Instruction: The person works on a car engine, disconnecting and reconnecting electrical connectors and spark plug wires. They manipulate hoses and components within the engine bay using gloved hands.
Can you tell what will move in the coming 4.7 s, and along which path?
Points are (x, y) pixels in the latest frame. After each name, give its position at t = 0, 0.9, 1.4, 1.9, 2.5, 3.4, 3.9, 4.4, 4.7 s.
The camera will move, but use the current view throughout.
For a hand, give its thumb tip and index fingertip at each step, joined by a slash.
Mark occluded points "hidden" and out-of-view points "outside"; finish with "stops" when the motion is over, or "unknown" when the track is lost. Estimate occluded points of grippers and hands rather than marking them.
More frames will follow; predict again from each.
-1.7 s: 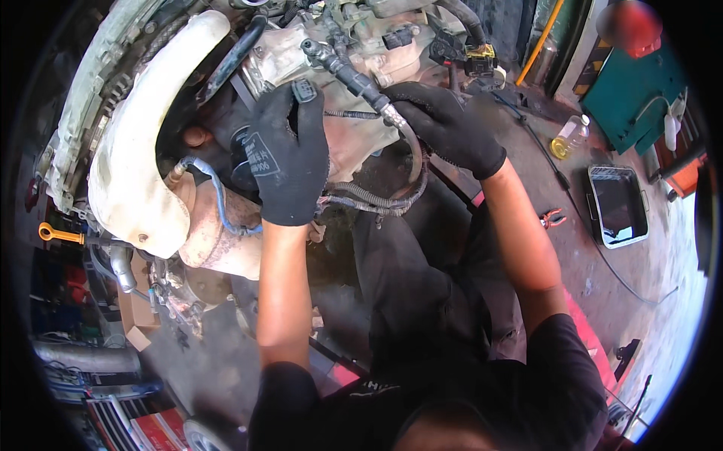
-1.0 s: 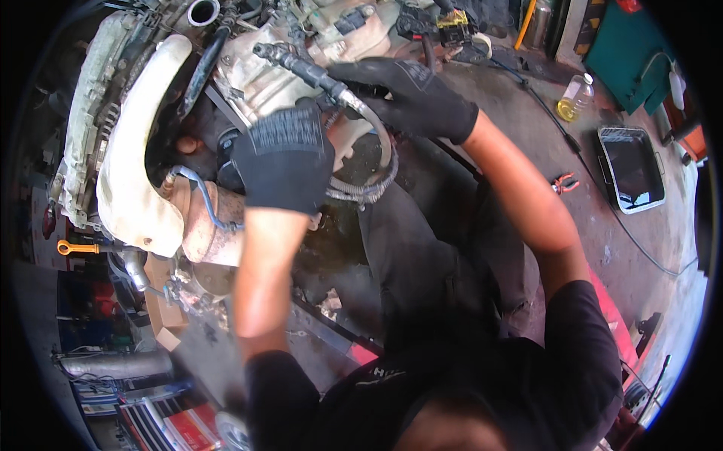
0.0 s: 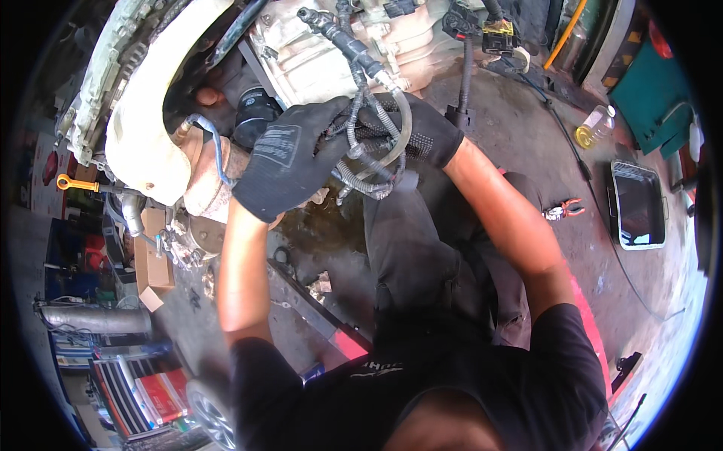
grey corrugated wiring harness with connectors: (361, 158) (362, 185) (357, 181) (382, 177) (369, 173) (374, 172) (380, 169) (381, 176) (398, 155)
left hand: (345, 139)/(338, 107) (304, 89)/(272, 59) (312, 115)/(311, 80) (367, 151)/(379, 130) (361, 93)/(352, 91) (354, 55)/(352, 24) (367, 45)/(367, 27) (307, 19)/outside (330, 10)/(343, 2)
right hand: (366, 136)/(350, 118) (372, 130)/(345, 112) (405, 105)/(399, 81) (406, 137)/(392, 130) (415, 101)/(392, 78) (407, 36)/(402, 33) (443, 65)/(427, 52) (418, 122)/(401, 100) (403, 83)/(397, 78)

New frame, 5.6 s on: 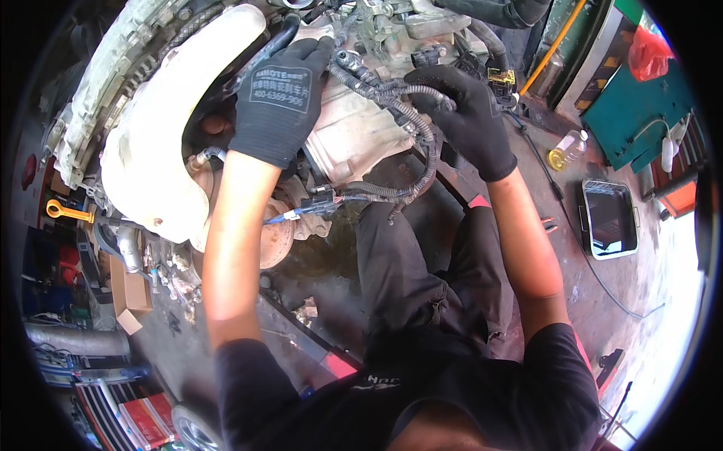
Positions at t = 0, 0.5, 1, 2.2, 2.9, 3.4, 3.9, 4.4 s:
grey corrugated wiring harness with connectors: (427, 152) (408, 128) (321, 80) (305, 34) (299, 135) (291, 115) (293, 134) (285, 136)
left hand: (321, 68)/(327, 39) (416, 158)/(386, 139) (351, 125)/(331, 111) (297, 90)/(297, 56) (329, 48)/(336, 35) (353, 44)/(360, 38) (380, 54)/(380, 42) (376, 56)/(376, 46)
right hand: (416, 98)/(413, 79) (421, 107)/(415, 78) (354, 11)/(349, 10) outside (380, 34)/(377, 23) (414, 79)/(401, 74) (402, 74)/(406, 60) (396, 77)/(389, 66)

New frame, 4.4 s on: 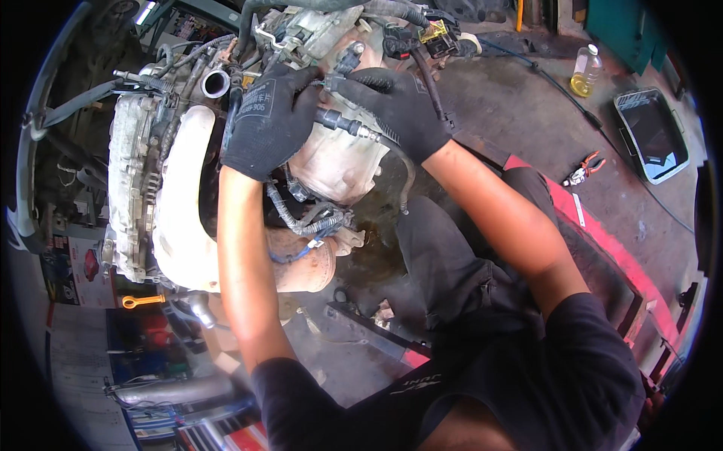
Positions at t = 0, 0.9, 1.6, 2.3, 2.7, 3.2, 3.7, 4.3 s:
grey corrugated wiring harness with connectors: (276, 197) (273, 205) (270, 195) (292, 207) (291, 213) (274, 197) (267, 203) (275, 210)
left hand: (317, 91)/(316, 78) (328, 87)/(315, 82) (328, 91)/(309, 90) (330, 95)/(318, 86) (333, 107)/(320, 96) (327, 109)/(327, 80) (323, 89)/(318, 88) (320, 89)/(314, 91)
right hand: (342, 102)/(337, 91) (400, 46)/(397, 32) (355, 57)/(342, 41) (373, 66)/(358, 47) (371, 90)/(351, 78) (342, 105)/(336, 88) (382, 74)/(365, 50) (366, 77)/(349, 58)

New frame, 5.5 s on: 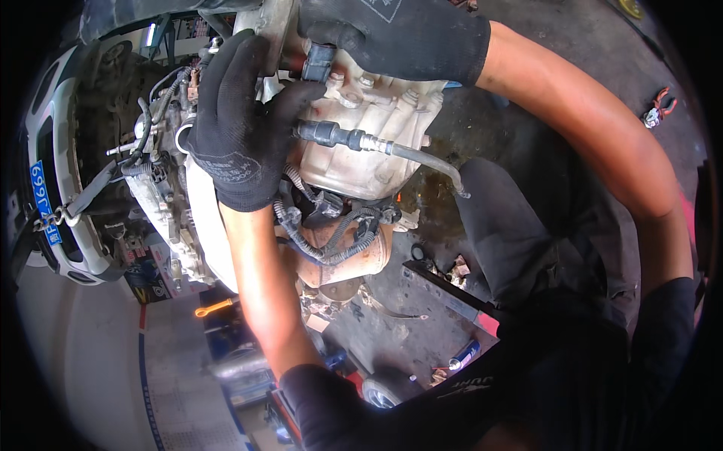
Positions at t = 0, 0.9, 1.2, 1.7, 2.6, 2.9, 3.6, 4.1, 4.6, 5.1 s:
grey corrugated wiring harness with connectors: (287, 220) (305, 207) (311, 190) (319, 187) (336, 172) (342, 189) (330, 255) (311, 228) (280, 233) (280, 184)
left hand: (313, 83)/(264, 41) (295, 113)/(283, 91) (305, 99)/(298, 87) (292, 93)/(269, 70) (342, 95)/(328, 69) (341, 81)/(312, 62) (323, 118)/(319, 107) (307, 91)/(325, 29) (275, 89)/outside (295, 85)/(325, 3)
right hand: (338, 65)/(323, 24) (321, 75)/(328, 19) (311, 74)/(326, 19) (312, 72)/(328, 6) (303, 76)/(315, 38) (357, 21)/(342, 6) (356, 75)/(335, 33) (308, 92)/(305, 28) (303, 86)/(311, 23) (304, 90)/(316, 26)

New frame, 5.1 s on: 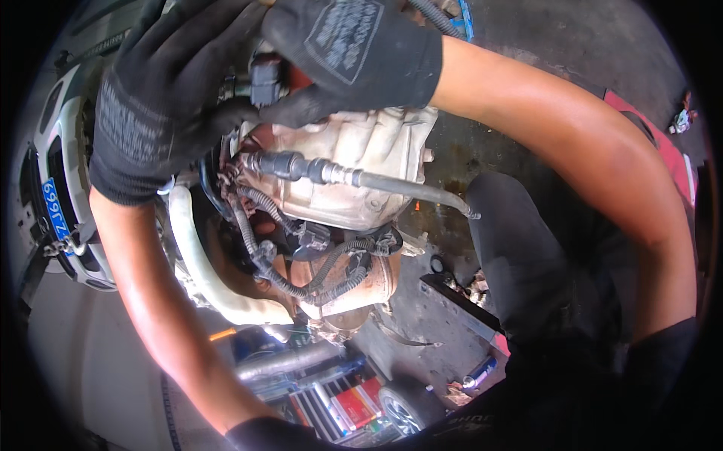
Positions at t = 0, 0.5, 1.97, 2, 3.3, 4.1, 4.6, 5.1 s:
grey corrugated wiring harness with connectors: (244, 225) (241, 221) (279, 203) (279, 209) (300, 243) (295, 238) (281, 240) (287, 245)
left hand: (249, 111)/(266, 9) (262, 106)/(217, 21) (259, 128)/(154, 22) (261, 125)/(155, 23) (289, 92)/(282, 94) (301, 93)/(302, 94) (296, 100)/(302, 97) (302, 103)/(305, 102)
right hand: (269, 113)/(277, 37) (259, 117)/(256, 48) (280, 101)/(265, 54) (277, 102)/(257, 59) (289, 50)/(283, 40) (292, 46)/(287, 40) (290, 49)/(284, 45) (290, 52)/(284, 46)

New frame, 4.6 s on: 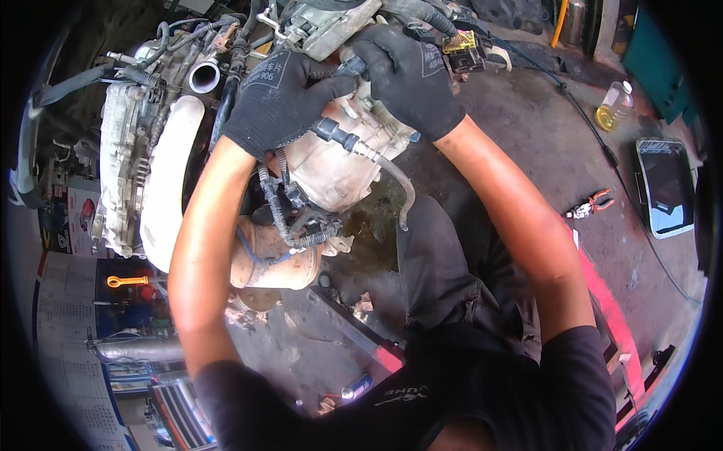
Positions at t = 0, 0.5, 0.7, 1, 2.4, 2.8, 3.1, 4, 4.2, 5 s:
grey corrugated wiring harness with connectors: (269, 186) (274, 192) (272, 201) (267, 181) (315, 187) (304, 166) (309, 160) (316, 148) (303, 157) (304, 155)
left hand: (352, 86)/(342, 85) (359, 90)/(346, 90) (364, 101)/(344, 93) (221, 117)/(222, 96) (267, 189)/(253, 167) (268, 179)/(242, 146) (284, 157)/(256, 132) (274, 175)/(257, 144) (275, 167)/(243, 137) (274, 163)/(249, 130)
right hand: (368, 53)/(361, 47) (374, 56)/(368, 49) (378, 70)/(373, 59) (385, 81)/(380, 67) (326, 210)/(311, 178) (312, 196)/(301, 169) (292, 189)/(296, 157) (313, 161)/(313, 135) (311, 177)/(304, 150) (302, 167)/(302, 150)

